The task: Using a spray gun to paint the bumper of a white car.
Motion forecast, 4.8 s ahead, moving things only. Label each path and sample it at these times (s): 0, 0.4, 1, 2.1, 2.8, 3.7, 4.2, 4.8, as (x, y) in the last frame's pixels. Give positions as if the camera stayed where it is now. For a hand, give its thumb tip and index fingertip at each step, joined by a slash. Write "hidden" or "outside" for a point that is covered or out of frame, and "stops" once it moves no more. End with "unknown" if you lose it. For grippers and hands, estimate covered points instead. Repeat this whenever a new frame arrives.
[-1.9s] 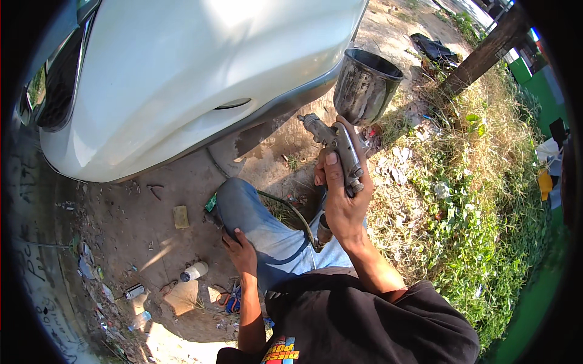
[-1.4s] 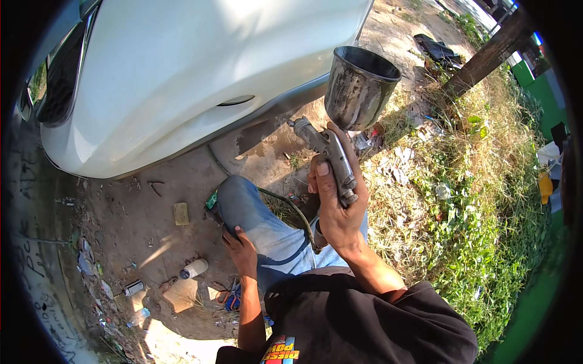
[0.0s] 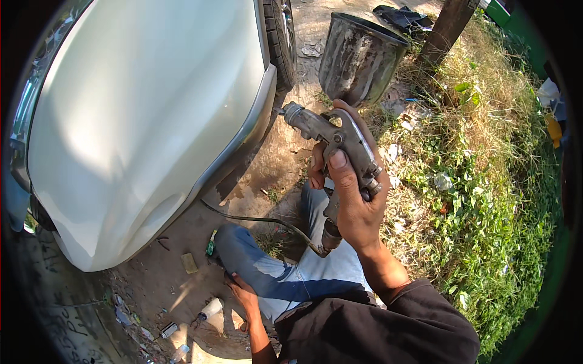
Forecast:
metal spray gun with paint cup: (341, 132) (342, 127) (275, 200) (326, 159) (329, 152) (214, 206) (214, 203) (276, 130)
left hand: (233, 275)/(226, 272) (236, 267)/(229, 265) (235, 277)/(226, 273) (236, 277)/(228, 276) (239, 263)/(228, 262) (248, 260)/(230, 256) (247, 262)/(230, 258) (243, 264)/(228, 259)
right hand: (334, 153)/(336, 108) (329, 156)/(330, 113) (270, 229)/(270, 185) (309, 184)/(315, 141) (316, 178)/(317, 145) (215, 239)/(217, 184) (212, 237)/(210, 179) (265, 167)/(273, 107)

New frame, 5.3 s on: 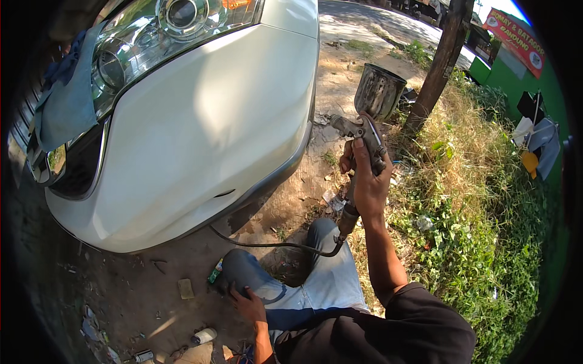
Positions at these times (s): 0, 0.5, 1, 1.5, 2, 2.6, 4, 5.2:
metal spray gun with paint cup: (367, 132) (341, 144) (360, 91) (372, 65) (352, 116) (363, 79) (360, 87) (353, 142)
right hand: (355, 142)/(360, 121) (336, 158)/(335, 130) (359, 97)/(351, 82) (367, 69)/(358, 74) (355, 127)/(346, 104) (363, 86)/(352, 77) (361, 93)/(350, 80) (354, 157)/(346, 135)

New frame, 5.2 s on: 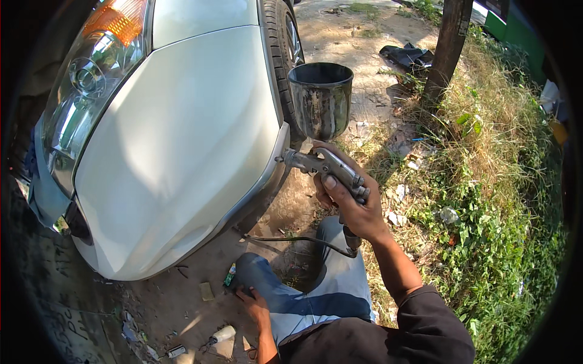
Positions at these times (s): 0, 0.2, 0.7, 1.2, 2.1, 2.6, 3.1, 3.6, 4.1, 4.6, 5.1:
metal spray gun with paint cup: (325, 158) (312, 190) (278, 221) (259, 248) (231, 267) (300, 228) (209, 276) (201, 270) (273, 219) (241, 265) (299, 223)
right hand: (324, 181)/(316, 147) (313, 208)/(305, 172) (273, 243)/(274, 204) (256, 270)/(256, 230) (230, 289)/(229, 251) (295, 247)/(299, 220) (205, 296)/(209, 248) (199, 291)/(198, 245) (270, 238)/(273, 222) (239, 287)/(236, 252) (292, 245)/(296, 206)

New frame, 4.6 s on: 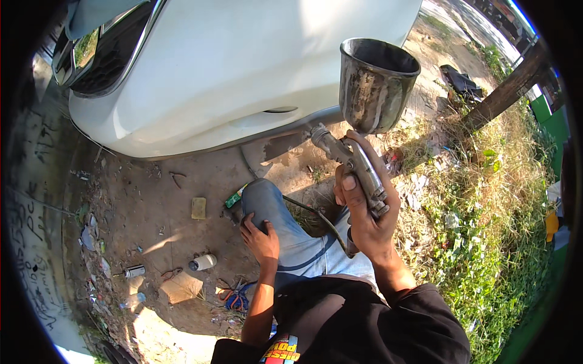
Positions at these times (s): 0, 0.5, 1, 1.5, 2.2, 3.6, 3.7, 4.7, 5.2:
metal spray gun with paint cup: (357, 153) (414, 139) (413, 165) (429, 160) (433, 166) (374, 184) (354, 195) (329, 211) (294, 273)
left hand: (264, 223)/(250, 216) (268, 222)/(253, 214) (201, 174)/(176, 161) (221, 157)/(201, 137) (131, 117)/(103, 123) (264, 228)/(251, 221) (263, 231)/(250, 222) stops
right hand: (344, 177)/(352, 139) (408, 153)/(410, 127) (407, 190)/(410, 182) (423, 186)/(419, 176) (425, 194)/(422, 182) (361, 217)/(364, 190) (345, 229)/(357, 189) (318, 257)/(322, 223) (299, 305)/(294, 292)

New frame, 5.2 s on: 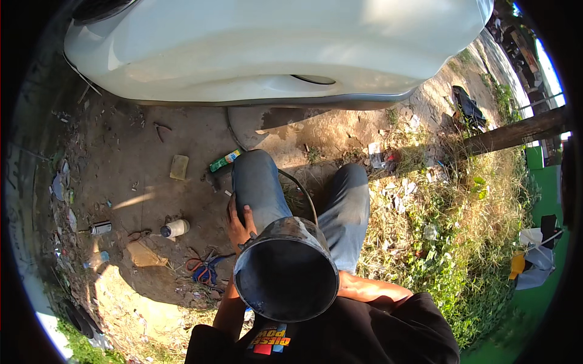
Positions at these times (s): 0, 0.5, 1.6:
metal spray gun with paint cup: (284, 259) (274, 246) (246, 221)
left hand: (245, 206)/(233, 194) (229, 268)/(207, 202) (260, 234)/(225, 192)
right hand: (285, 294)/(284, 280) (278, 290)/(277, 268) (268, 264)/(257, 231)

